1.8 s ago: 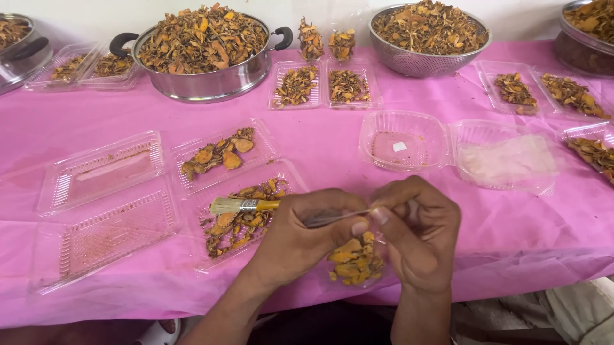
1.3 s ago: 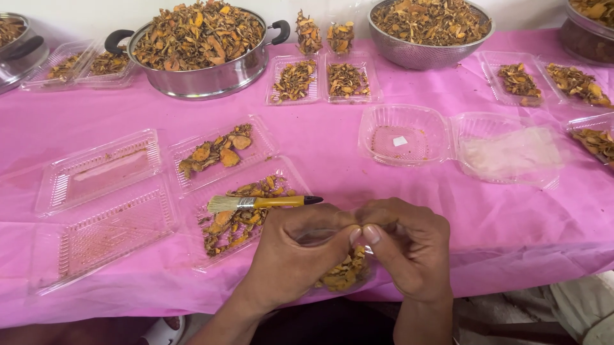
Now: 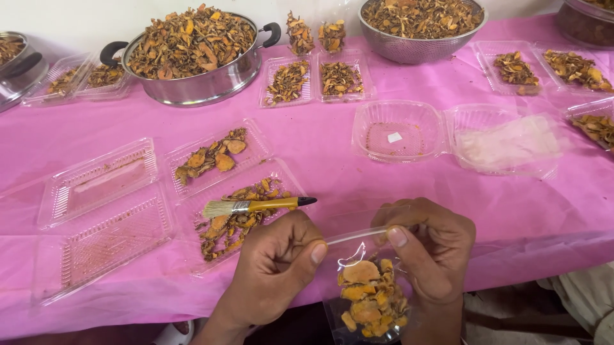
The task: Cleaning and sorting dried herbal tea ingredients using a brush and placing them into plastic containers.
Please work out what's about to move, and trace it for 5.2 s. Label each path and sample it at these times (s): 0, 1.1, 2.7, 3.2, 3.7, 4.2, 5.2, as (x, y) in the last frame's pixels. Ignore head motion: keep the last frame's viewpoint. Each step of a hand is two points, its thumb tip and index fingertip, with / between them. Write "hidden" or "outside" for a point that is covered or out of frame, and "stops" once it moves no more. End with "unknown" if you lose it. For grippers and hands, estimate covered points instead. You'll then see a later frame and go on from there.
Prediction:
zip bag of dried herb slices: (369, 286) (339, 287) hidden (447, 285) (372, 304) (391, 308) (360, 243)
left hand: (321, 247)/(308, 263) (317, 254)/(319, 263) (319, 318)/(314, 325) (314, 311)/(316, 318) (317, 309)/(353, 288) (330, 332)/(360, 287) (322, 301)/(318, 255)
right hand: (390, 231)/(380, 231) (366, 244)/(361, 257) unknown

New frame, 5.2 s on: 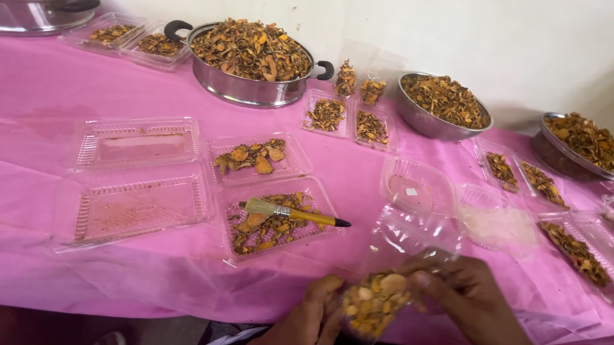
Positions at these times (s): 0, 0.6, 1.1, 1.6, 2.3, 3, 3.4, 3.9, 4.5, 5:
zip bag of dried herb slices: (393, 273) (460, 114) (442, 131) stops
yellow-handled brush: (297, 214) (297, 214) (297, 214) (297, 214) (297, 214) (297, 214) (297, 214) (297, 214) (297, 214) (336, 230)
rectangular clear clamshell with herb pieces: (267, 189) (267, 189) (267, 187) (299, 190) (328, 186) (330, 194) (326, 192) (326, 192) (330, 193) (332, 195)
rounded clear clamshell with white label: (451, 201) (451, 201) (451, 201) (451, 201) (466, 202) (446, 221) (438, 223) (442, 216) (478, 207) (478, 207)
stack of empty clear plastic bags: (497, 227) (497, 227) (497, 227) (497, 227) (497, 227) (493, 227) (487, 229) (485, 224) (521, 225) (521, 225)
left hand: (348, 318)/(343, 275) (325, 327)/(334, 323) (270, 270)/(279, 254) (285, 259)/(287, 261) (295, 246)/(317, 236) (312, 255)/(317, 244) (313, 258)/(312, 252) (313, 257)/(312, 249) (311, 257)/(311, 248) (314, 261)/(303, 257)
right hand: (420, 273)/(406, 283) (469, 122)/(463, 122) (479, 138)/(490, 127) (461, 248)/(442, 248) (433, 218)/(433, 190) (465, 251)/(462, 231) (504, 228)/(518, 225) (509, 222)/(520, 234) (439, 240)/(437, 221) (362, 253)/(363, 234)

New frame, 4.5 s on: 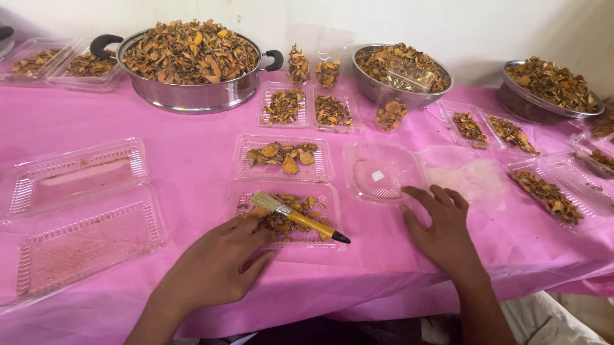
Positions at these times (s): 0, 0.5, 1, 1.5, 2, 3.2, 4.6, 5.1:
yellow-handled brush: (300, 218) (300, 221) (340, 210) (347, 206) (360, 201) (311, 236) (333, 237) (315, 189)
dried orange herb slice: hidden hidden (290, 211) (292, 204) (283, 188) (282, 183) (282, 195) (282, 197)
left hand: (273, 254)/(274, 245) (275, 257)/(266, 255) (266, 209)/(267, 213) (283, 200)/(281, 213) (278, 194)/(267, 211) (274, 195)/(264, 211) (273, 202)/(265, 215) (273, 203)/(265, 217)
right hand: (405, 211)/(401, 193) (324, 240)/(323, 221) (375, 214)/(363, 209) (387, 215)/(374, 208) (397, 240)/(388, 216) (336, 259)/(328, 243) (350, 268)/(341, 250) (310, 220)/(307, 207)

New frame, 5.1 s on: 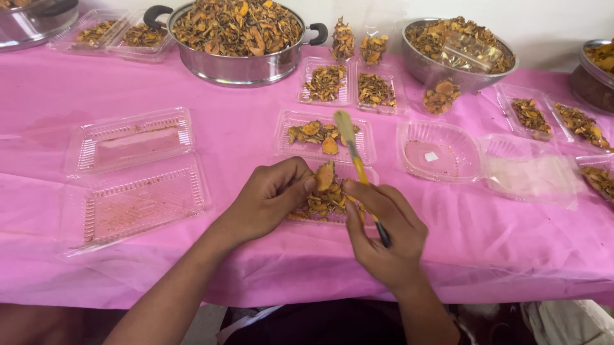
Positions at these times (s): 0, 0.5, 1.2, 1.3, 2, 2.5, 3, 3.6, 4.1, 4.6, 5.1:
yellow-handled brush: (359, 171) (342, 168) (374, 222) (358, 219) (360, 228) (348, 168) (451, 125) (374, 155) (349, 158) (373, 183) (388, 222)
dried orange herb slice: (324, 176) (330, 181) (318, 171) (315, 171) (316, 171) (324, 183) (367, 168) (411, 153) stops
left hand: (313, 182)/(304, 196) (322, 180)/(326, 180) (310, 172)/(306, 181) (309, 170)/(304, 183) (310, 170)/(311, 183) (318, 181)/(327, 178) (306, 173)/(309, 171) (300, 174)/(303, 171) (309, 183)/(312, 182) (307, 179)/(300, 195) (312, 181)/(306, 197)
right hand: (351, 202)/(350, 188) (335, 182)/(331, 177) (388, 251)/(378, 228) (376, 254)/(369, 229) (386, 263)/(376, 238) (332, 185)/(331, 176) (430, 144)/(433, 134) (351, 189)/(333, 171) (326, 186)/(323, 181) (382, 201)/(370, 170) (398, 232)/(401, 222)

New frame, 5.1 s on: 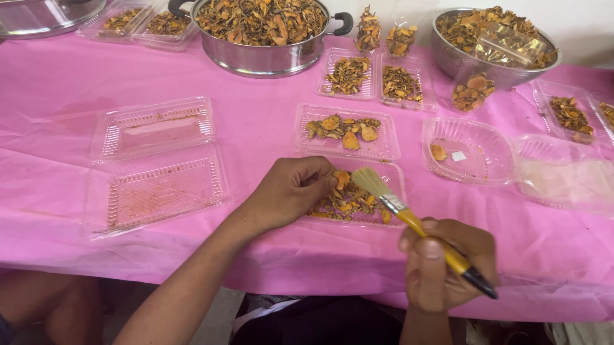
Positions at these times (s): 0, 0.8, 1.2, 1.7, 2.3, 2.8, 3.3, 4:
yellow-handled brush: (416, 225) (381, 225) (394, 198) (401, 194) (432, 204) (385, 215) (389, 212) (391, 166)
dried orange herb slice: (341, 179) (336, 172) (358, 190) (370, 198) (363, 182) (351, 173) (339, 164) hidden
left hand: (335, 178)/(328, 194) (335, 176)/(336, 189) (355, 189)/(350, 203) (371, 197)/(353, 217) (351, 191)/(351, 197) (330, 166)/(324, 179) (328, 167)/(320, 180) (341, 182)/(344, 181)
right hand: (428, 238)/(431, 226) (394, 246)/(379, 245) (366, 215)/(377, 199) (377, 212)/(382, 205) (424, 218)/(414, 212) (395, 235)/(385, 206) (395, 239)/(388, 211) (370, 172)/(368, 168)

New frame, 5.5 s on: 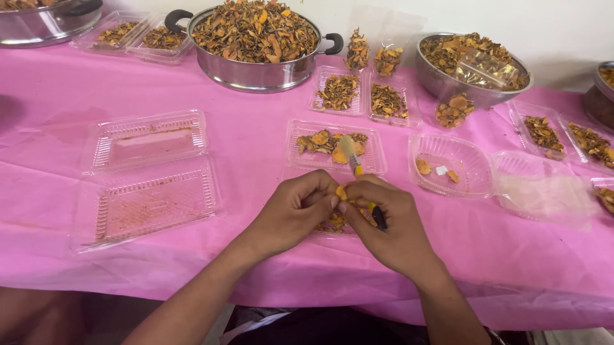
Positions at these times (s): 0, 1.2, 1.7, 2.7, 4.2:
yellow-handled brush: (360, 175) (371, 233) (360, 192) (392, 248) (327, 164)
small dried yellow herb piece: (342, 193) (325, 182) (341, 201) (334, 188) (416, 157)
left hand: (337, 199)/(340, 203) (321, 192)/(317, 200) (340, 207)/(332, 217) (332, 190)/(336, 202) (286, 195)/(298, 196)
right hand: (339, 205)/(337, 205) (398, 268)/(371, 240) (352, 217)/(347, 207) (404, 265)/(390, 241) (313, 207)/(297, 198)

